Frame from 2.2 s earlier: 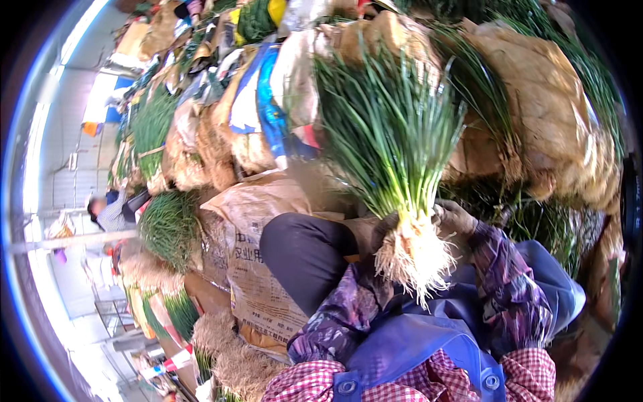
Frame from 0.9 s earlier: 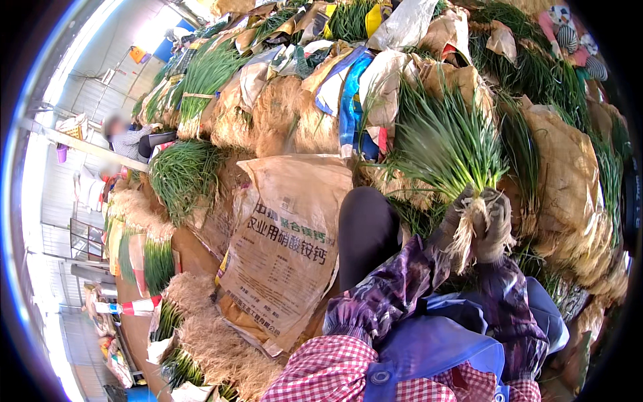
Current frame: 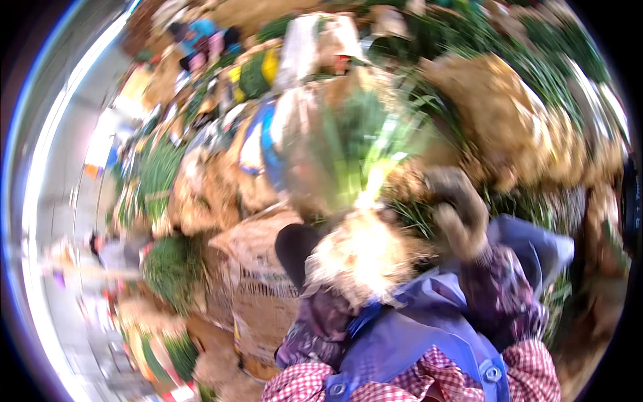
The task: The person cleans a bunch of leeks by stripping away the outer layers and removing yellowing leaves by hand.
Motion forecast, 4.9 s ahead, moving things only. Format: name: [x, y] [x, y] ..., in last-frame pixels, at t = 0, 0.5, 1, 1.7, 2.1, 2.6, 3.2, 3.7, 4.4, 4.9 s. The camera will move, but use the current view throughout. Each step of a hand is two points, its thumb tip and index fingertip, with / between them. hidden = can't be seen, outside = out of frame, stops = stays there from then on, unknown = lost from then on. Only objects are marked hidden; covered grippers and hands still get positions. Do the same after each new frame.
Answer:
large bunch of leeks: [366, 191] [478, 177] [424, 186] [181, 304] [242, 340] [280, 338] [277, 311] stops
left hand: [347, 221]/[345, 220] [323, 239]/[343, 241] [285, 241]/[324, 237] [180, 305]/[181, 295] [293, 340]/[294, 344] [334, 345]/[335, 354] [276, 315]/[273, 312] [415, 209]/[416, 199] [420, 202]/[423, 209] [421, 219]/[420, 221]
right hand: [430, 214]/[425, 188] [369, 229]/[366, 209] [401, 213]/[377, 201] [435, 201]/[430, 204] [437, 223]/[435, 225] [436, 231]/[438, 232] [426, 225]/[425, 220] [462, 157]/[466, 156] [412, 190]/[416, 191] [410, 190]/[412, 195]

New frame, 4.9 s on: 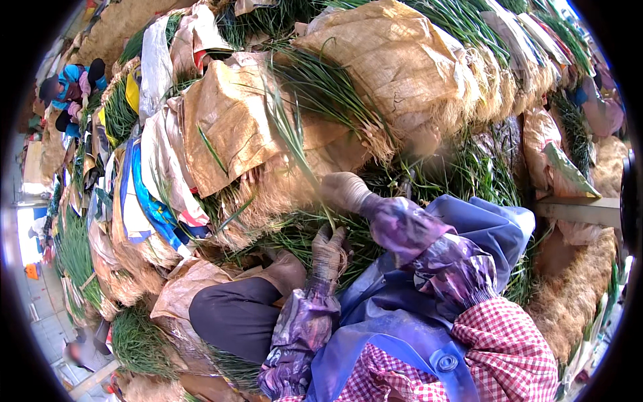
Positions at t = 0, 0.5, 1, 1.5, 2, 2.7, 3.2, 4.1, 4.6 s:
medium bunch of leeks: [305, 166] [283, 174] [263, 221] [269, 218] [257, 218] [284, 213] [265, 217] [269, 211] [278, 212]
left hand: [343, 225]/[344, 226] [315, 232]/[320, 225] [315, 218]/[323, 208] [314, 218]/[324, 219] [292, 231]/[307, 215] [321, 225]/[330, 226] [299, 230]/[314, 228] [307, 225]/[316, 226] [314, 226]/[324, 218]
right hand: [320, 189]/[324, 191] [347, 185]/[352, 181] [351, 156]/[356, 150] [327, 226]/[330, 215] [352, 185]/[360, 184] [321, 192]/[318, 198] [352, 193]/[358, 190] [343, 211]/[341, 204] [364, 123]/[370, 117]

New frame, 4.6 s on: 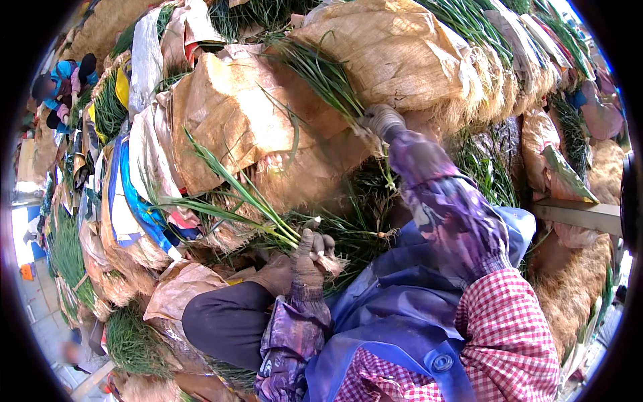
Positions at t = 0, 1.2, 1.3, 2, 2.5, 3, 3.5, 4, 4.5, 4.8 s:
medium bunch of leeks: [266, 221] [267, 214] [269, 214] [277, 222] [286, 221] [228, 231] [250, 227] [268, 225] [247, 233] [251, 226]
left hand: [304, 234]/[314, 226] [303, 231]/[308, 241] [303, 231]/[309, 240] [305, 245]/[319, 244] [305, 250]/[324, 251] [251, 269]/[273, 252] [293, 234]/[297, 229] [309, 240]/[317, 241] [298, 243]/[305, 230] [301, 238]/[306, 249]
right hand: [353, 124]/[360, 118] [319, 239]/[321, 228] [319, 254]/[320, 240] [342, 227]/[349, 222] [306, 208]/[294, 218] [340, 210]/[344, 206] [322, 165]/[325, 166] [299, 216]/[309, 212] [327, 146]/[333, 139] [312, 175]/[316, 175]

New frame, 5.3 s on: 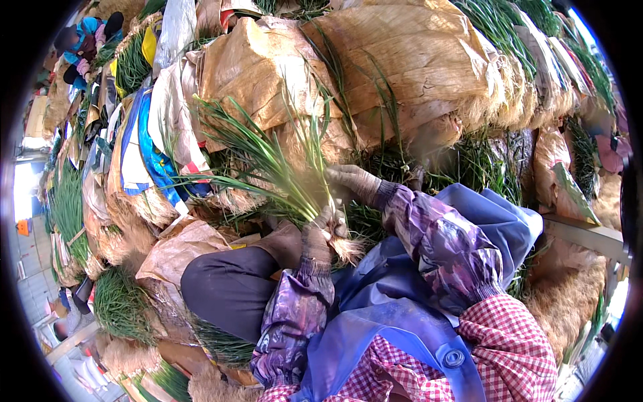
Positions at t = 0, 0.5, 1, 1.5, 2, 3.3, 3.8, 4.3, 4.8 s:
medium bunch of leeks: [288, 186] [272, 182] [270, 182] [288, 188] [285, 198] [269, 196] [256, 213] [265, 201] [268, 213]
tan woven sack: [332, 72] [332, 72] [332, 72] [332, 72] [332, 72] [377, 47] [488, 48] [547, 216] [562, 261]
left hand: [325, 206]/[337, 204] [312, 200]/[317, 198] [314, 198]/[316, 196] [328, 210]/[334, 213] [317, 227]/[330, 217] [303, 218]/[308, 219] [288, 225]/[293, 225] [298, 211]/[303, 210] [300, 224]/[307, 216]
right hand: [326, 171]/[320, 176] [356, 181]/[356, 179] [351, 124]/[357, 124] [333, 172]/[331, 180] [347, 185]/[356, 163] [410, 71]/[411, 78] [542, 66]/[534, 59] [537, 252]/[532, 249] [557, 187]/[552, 177]

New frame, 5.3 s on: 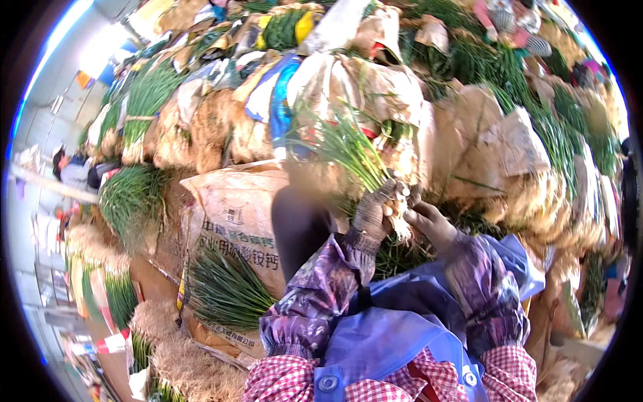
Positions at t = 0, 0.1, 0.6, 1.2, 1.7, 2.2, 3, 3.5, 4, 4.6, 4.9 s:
medium bunch of leeks: [369, 169] [349, 155] [174, 180] [249, 290] hidden hidden hidden hidden hidden hidden hidden
yellow sack bundle of leeks: [251, 126] [251, 126] [251, 126] [251, 126] [251, 126] [264, 100] [261, 99] [271, 94] [309, 63] [418, 116] [431, 126]
left hand: [392, 180]/[396, 175] [375, 169]/[379, 163] [191, 180]/[197, 172] [287, 292]/[290, 292] [238, 232]/[230, 234] [244, 93]/[240, 90] [317, 93]/[316, 90] [245, 89]/[239, 89] [255, 31]/[257, 32] [355, 114]/[353, 115] [362, 122]/[359, 122]
right hand: [404, 214]/[399, 208] [414, 220]/[409, 222] [446, 189]/[444, 194] [401, 219]/[403, 215] [251, 122]/[268, 95] [309, 104]/[309, 106] [320, 95]/[317, 92] [306, 86]/[306, 82] [397, 12]/[396, 11] [501, 154]/[498, 156] [498, 170]/[496, 170]

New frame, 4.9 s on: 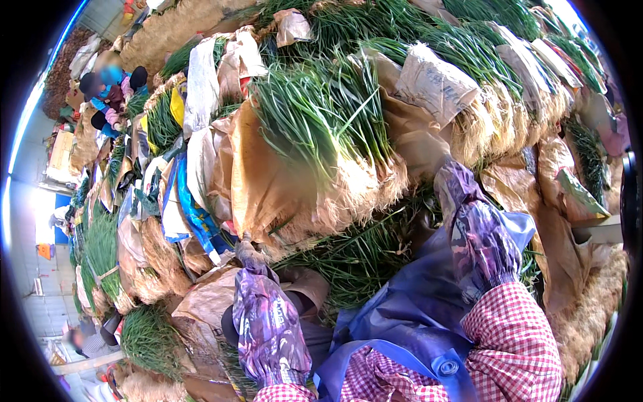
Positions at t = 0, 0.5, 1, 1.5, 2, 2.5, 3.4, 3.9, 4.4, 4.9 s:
yellow sack bundle of leeks: [327, 146] [315, 156] [315, 175] stops
small bunch of leeks: hidden hidden [330, 179] [301, 241] [276, 254] [296, 250] [309, 261] [304, 273] [302, 254] [305, 251]
left hand: [261, 197]/[259, 195] [261, 222]/[257, 220] [338, 217]/[346, 217] [321, 273]/[325, 268] [308, 254]/[315, 251] [331, 259]/[339, 260] [328, 291]/[340, 297] [323, 290]/[334, 296] [331, 255]/[338, 247] [327, 263]/[337, 266]
right hand: [422, 131]/[422, 132] [334, 178]/[347, 171] [350, 225]/[352, 215] [360, 249]/[365, 241] [320, 242]/[320, 234] [354, 251]/[359, 244] [319, 235]/[320, 240] [332, 237]/[337, 235] [353, 232]/[359, 226] [315, 247]/[317, 243]

